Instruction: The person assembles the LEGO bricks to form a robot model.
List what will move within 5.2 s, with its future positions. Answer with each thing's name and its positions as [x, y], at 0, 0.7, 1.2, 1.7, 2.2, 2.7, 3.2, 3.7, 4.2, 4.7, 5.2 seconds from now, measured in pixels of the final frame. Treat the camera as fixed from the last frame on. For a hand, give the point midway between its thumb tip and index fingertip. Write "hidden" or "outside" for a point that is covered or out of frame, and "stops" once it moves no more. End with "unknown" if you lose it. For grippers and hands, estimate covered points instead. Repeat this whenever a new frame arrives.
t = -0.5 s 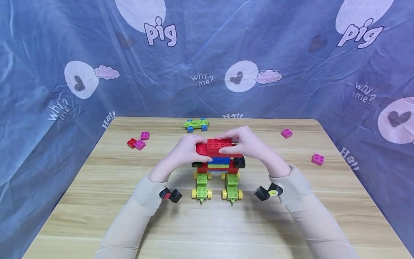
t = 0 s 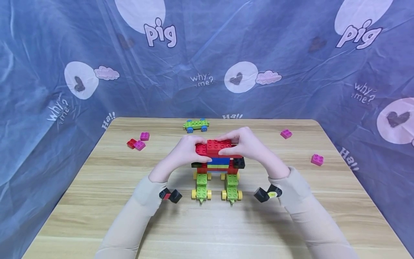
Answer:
left hand: [214, 154] [214, 154] [214, 154] [214, 154] [214, 155] [212, 153] [199, 150] [171, 138] [150, 141] [145, 143] [144, 144]

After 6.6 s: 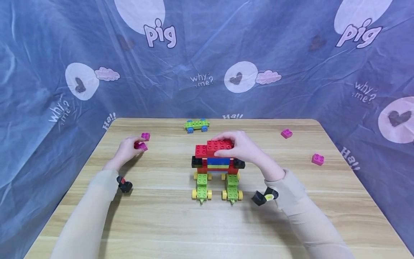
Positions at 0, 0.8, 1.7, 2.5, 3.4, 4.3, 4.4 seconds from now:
pink 2x2 brick: [142, 147] [142, 147] [154, 140] [181, 132] [194, 145] stops
left hand: [145, 145] [146, 146] [158, 139] [188, 132] [202, 144] [201, 148] [201, 148]

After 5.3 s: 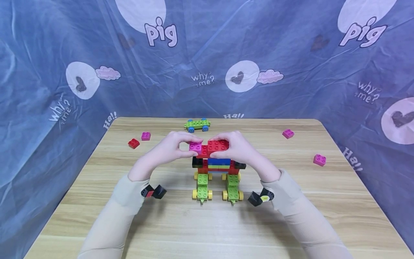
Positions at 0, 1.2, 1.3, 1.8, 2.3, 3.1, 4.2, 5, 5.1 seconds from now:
right hand: [214, 149] [214, 149] [214, 149] [213, 149] [214, 146] [202, 143] [202, 148] stops

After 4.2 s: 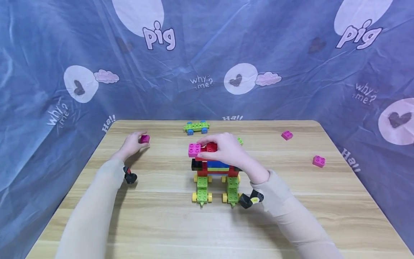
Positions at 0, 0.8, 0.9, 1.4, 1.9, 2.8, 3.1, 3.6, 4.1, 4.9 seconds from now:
pink 2x2 brick: [145, 139] [145, 138] [146, 138] [146, 139] [149, 140] [166, 132] [172, 132] [181, 141] [184, 146] [188, 146]
left hand: [150, 137] [149, 138] [149, 138] [149, 139] [153, 140] [170, 131] [177, 131] [187, 141] [191, 147] [193, 147]

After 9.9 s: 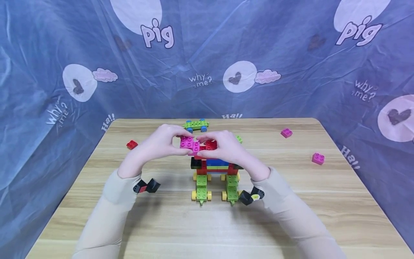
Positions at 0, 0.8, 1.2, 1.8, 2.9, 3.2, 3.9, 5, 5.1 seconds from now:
pink 2x2 brick: [318, 158] [318, 158] [318, 158] [318, 158] [318, 158] [318, 158] [317, 156] [273, 138] [268, 137]
left hand: [195, 145] [214, 138] [231, 138] [244, 140] [242, 151] stops
right hand: [201, 146] [235, 129] [269, 128] [305, 139] [321, 155] [323, 158] [321, 157] [278, 138] [273, 138]

